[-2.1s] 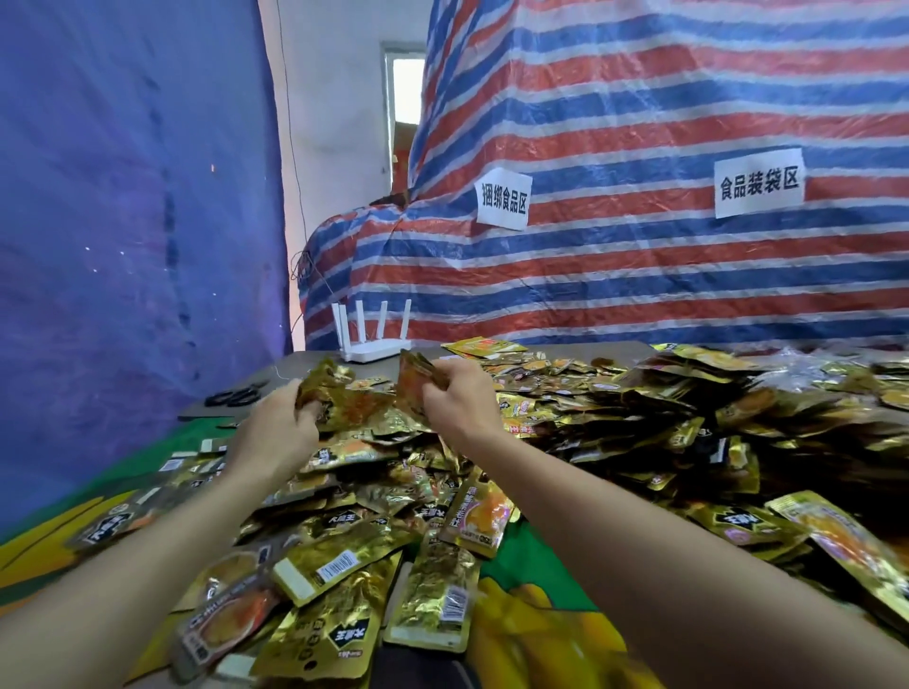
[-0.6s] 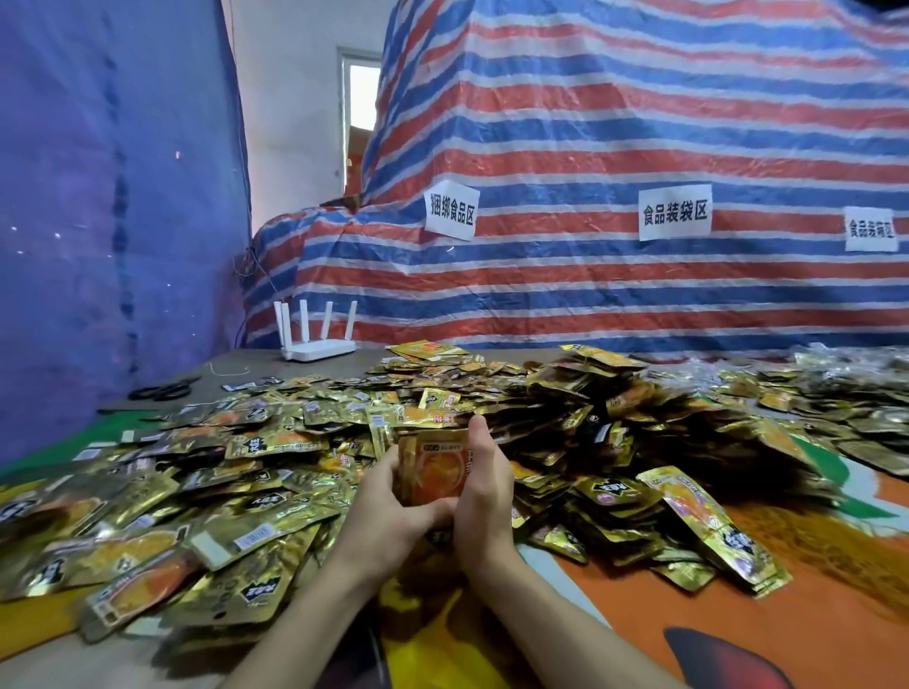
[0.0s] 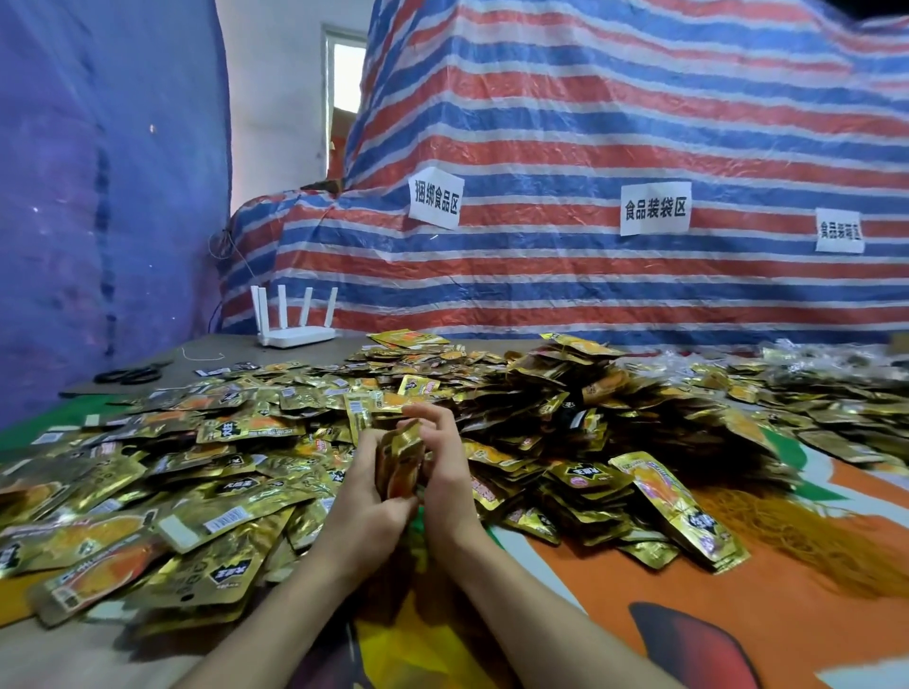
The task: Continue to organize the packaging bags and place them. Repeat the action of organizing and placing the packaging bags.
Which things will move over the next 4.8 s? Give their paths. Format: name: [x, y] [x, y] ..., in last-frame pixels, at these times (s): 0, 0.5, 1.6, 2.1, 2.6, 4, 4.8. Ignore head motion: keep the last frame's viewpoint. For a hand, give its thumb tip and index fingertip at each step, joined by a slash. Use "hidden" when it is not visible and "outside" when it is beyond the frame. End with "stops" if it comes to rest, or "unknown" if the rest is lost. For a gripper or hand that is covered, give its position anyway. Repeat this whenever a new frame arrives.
bundle of gold snack packets: [402, 466] [398, 467] [377, 488] [368, 491] [364, 492] [384, 481] [367, 508]
left hand: [417, 498]/[415, 449] [420, 480]/[431, 402] [420, 479]/[412, 414] [404, 469]/[418, 454] [397, 469]/[403, 434] [369, 428]/[403, 432] [385, 453]/[402, 435]
right hand: [414, 428]/[393, 416] [518, 400]/[521, 416] [488, 365]/[488, 362] [394, 445]/[389, 451] [464, 422]/[437, 397] [432, 444]/[392, 438] [385, 469]/[383, 464]

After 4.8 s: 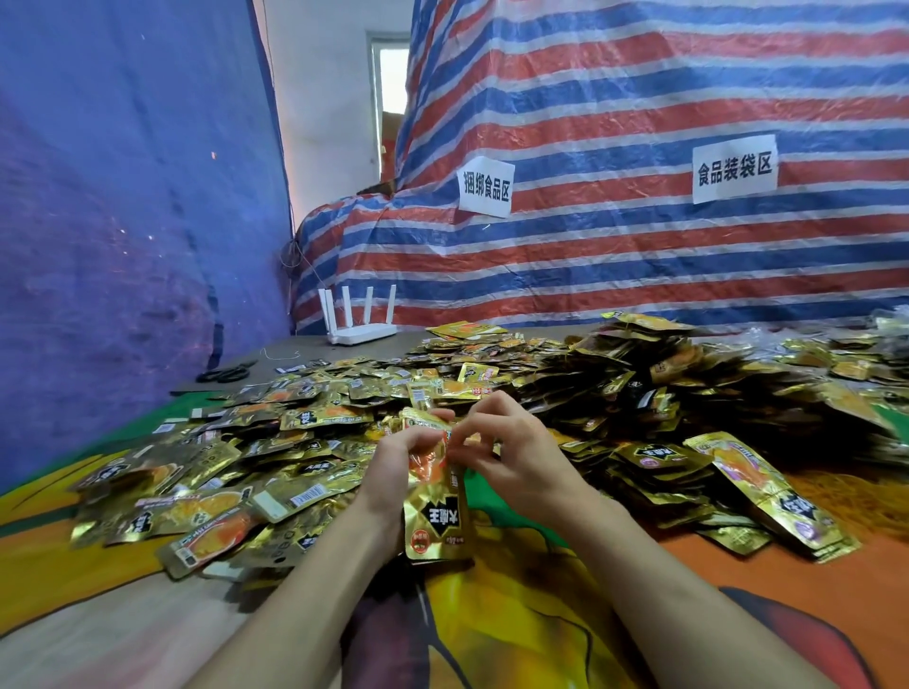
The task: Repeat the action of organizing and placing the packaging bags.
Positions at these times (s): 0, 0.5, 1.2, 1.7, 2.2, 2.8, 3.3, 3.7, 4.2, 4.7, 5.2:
bundle of gold snack packets: [432, 487] [426, 476] [425, 466] [511, 366] [585, 342] [571, 352] stops
bundle of gold snack packets: hidden hidden hidden hidden hidden hidden hidden hidden [303, 353] [406, 383] [455, 445]
left hand: [445, 433]/[461, 417] [432, 425]/[458, 422] [413, 411]/[443, 405] [482, 428]/[472, 424] [503, 471]/[510, 472] [297, 440]/[289, 416] [306, 448]/[293, 441] [291, 418]/[290, 421] [220, 341]/[231, 336] [325, 366]/[348, 372] [417, 388]/[414, 368]
right hand: [447, 449]/[445, 445] [463, 444]/[467, 456] [451, 429]/[449, 440] [500, 372]/[513, 353] [575, 352]/[586, 350] [351, 453]/[368, 431] [338, 457]/[363, 443] [345, 444]/[355, 434] [391, 380]/[388, 392] [525, 363]/[509, 362] [474, 408]/[439, 431]

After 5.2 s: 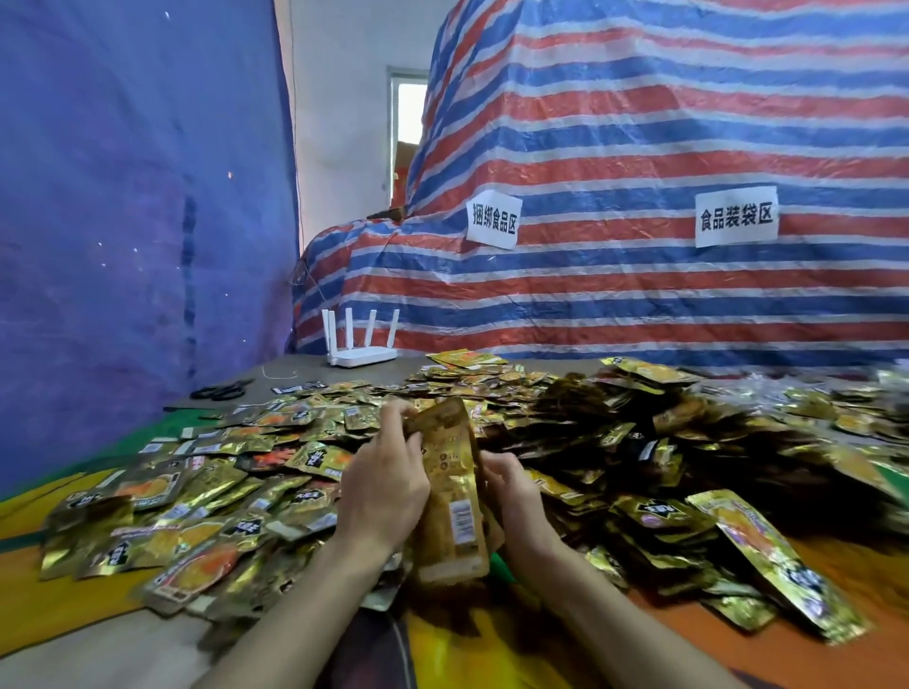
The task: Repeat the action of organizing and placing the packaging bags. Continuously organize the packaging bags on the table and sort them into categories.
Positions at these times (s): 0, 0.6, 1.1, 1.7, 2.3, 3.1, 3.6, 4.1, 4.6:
bundle of gold snack packets: [449, 490] [463, 492] [466, 502] [472, 498] [471, 502] [475, 515] [445, 494] [441, 496] [447, 506]
yellow rubber band: hidden hidden hidden hidden hidden hidden [583, 441] [473, 475] [484, 479]
left hand: [414, 427]/[412, 407] [422, 455]/[447, 458] [455, 461]/[466, 457] [491, 523]/[483, 468] [504, 517]/[475, 413] [505, 524]/[504, 430] [469, 515]/[482, 455] [469, 506]/[478, 478] [472, 509]/[498, 458]
right hand: [470, 451]/[433, 474] [462, 490]/[457, 458] [484, 477]/[458, 457] [481, 428]/[437, 447] [540, 469]/[539, 461] outside [588, 441]/[586, 436] [482, 473]/[482, 469] [536, 460]/[527, 466]

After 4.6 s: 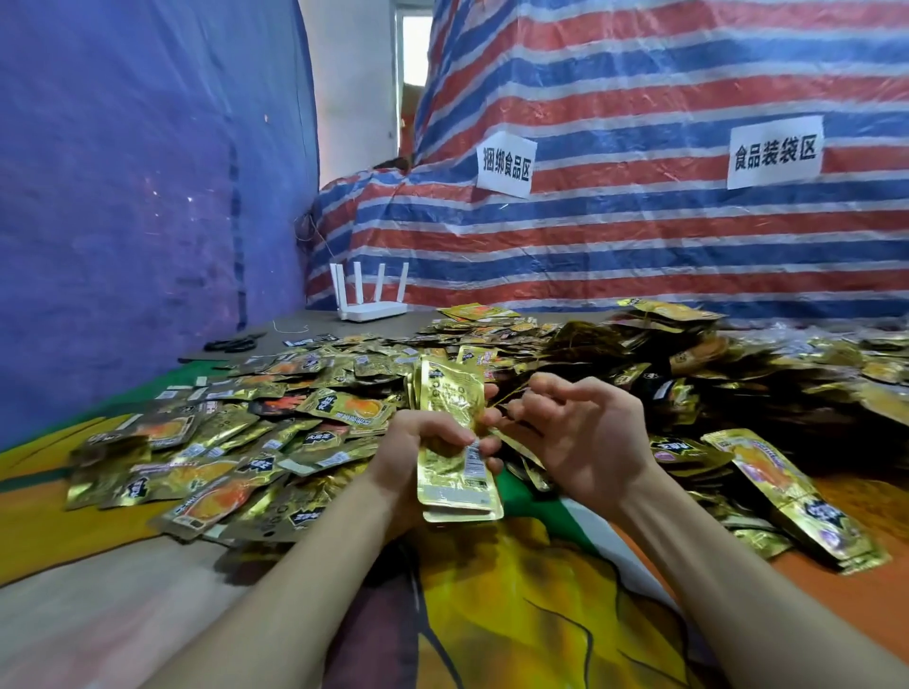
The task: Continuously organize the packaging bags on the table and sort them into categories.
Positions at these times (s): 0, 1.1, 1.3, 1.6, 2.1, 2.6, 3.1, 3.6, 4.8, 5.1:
bundle of gold snack packets: [454, 440] [433, 420] [450, 417] [459, 417] [458, 423] [507, 345] [600, 329] hidden hidden hidden
yellow rubber band: [493, 413] [447, 419] [457, 421] hidden hidden hidden hidden hidden hidden hidden
left hand: [480, 441]/[507, 394] [414, 371]/[392, 378] [440, 376]/[437, 374] [449, 385]/[438, 375] [460, 377]/[465, 380] [486, 380]/[478, 377] [492, 406]/[496, 409] [480, 390]/[480, 388] [242, 417]/[244, 399] [252, 377]/[254, 369]
right hand: [548, 395]/[537, 400] [427, 458]/[449, 393] [433, 456]/[454, 399] [437, 446]/[451, 383] [446, 473]/[465, 415] [493, 380]/[523, 347] [589, 334]/[609, 344] [520, 317]/[543, 293] [338, 400]/[340, 406] [367, 373]/[357, 392]

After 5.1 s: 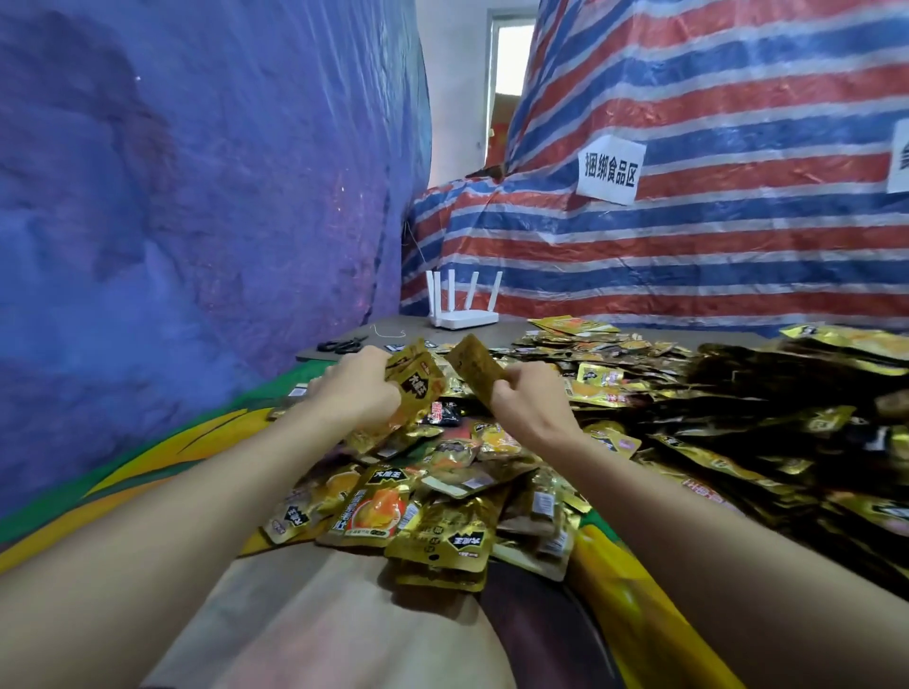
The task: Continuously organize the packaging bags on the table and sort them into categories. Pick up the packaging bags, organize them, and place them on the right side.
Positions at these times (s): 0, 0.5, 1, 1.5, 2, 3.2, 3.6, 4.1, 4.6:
bundle of gold snack packets: [419, 384] [539, 374] [535, 398] [590, 386] [633, 448] [630, 463] [632, 462] [716, 489] [708, 506]
left hand: [389, 384]/[388, 376] [508, 343]/[506, 345] [504, 343]/[497, 335] [568, 342]/[560, 332] [552, 450]/[567, 416] [647, 466]/[622, 417] [668, 488]/[663, 462] [786, 543]/[761, 517] [784, 548]/[759, 509]
right hand: [503, 388]/[493, 409] [599, 402]/[585, 383] [575, 436]/[555, 412] [621, 396]/[601, 380] [629, 434]/[631, 417] [643, 463]/[620, 417] [648, 425]/[611, 426] [818, 455]/[814, 427] outside

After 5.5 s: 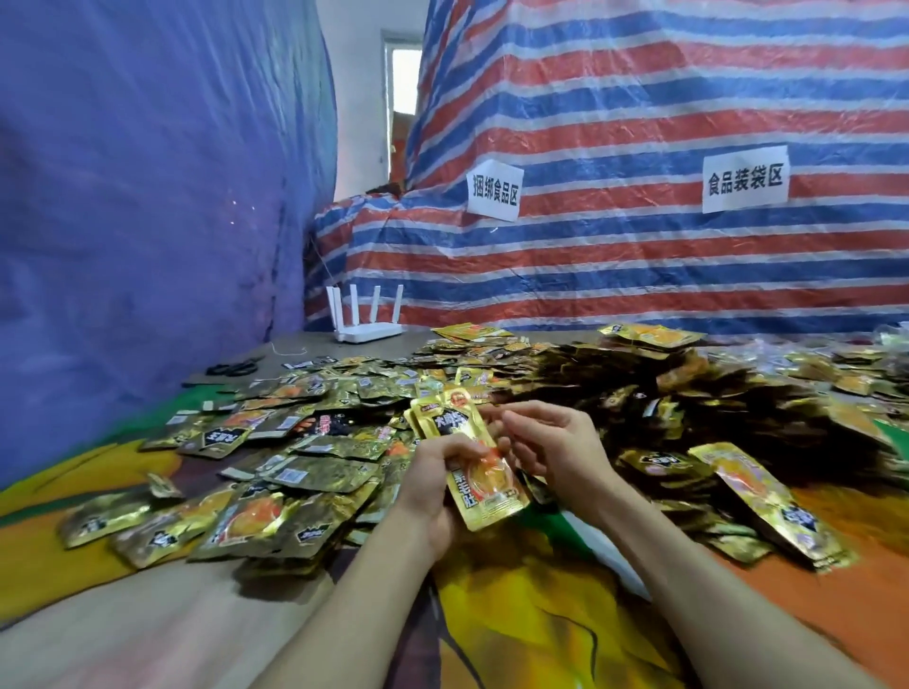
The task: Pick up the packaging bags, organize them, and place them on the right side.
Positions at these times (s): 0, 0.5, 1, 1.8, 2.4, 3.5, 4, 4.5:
bundle of gold snack packets: [469, 457] [469, 468] [471, 468] [461, 461] [451, 461] [444, 443] [469, 430] [610, 288]
yellow rubber band: hidden hidden hidden [510, 433] [515, 405] hidden hidden hidden
left hand: [493, 456]/[513, 436] [498, 467]/[511, 428] [496, 472]/[512, 451] [479, 451]/[503, 411] [476, 442]/[482, 426] [449, 413]/[468, 391] [485, 410]/[506, 415] [467, 416]/[498, 421]
right hand: [501, 415]/[487, 414] [514, 417]/[513, 420] [504, 433]/[490, 428] [516, 428]/[515, 429] [508, 424]/[509, 383] [468, 460]/[466, 415] [473, 442]/[487, 409] [633, 302]/[626, 272]

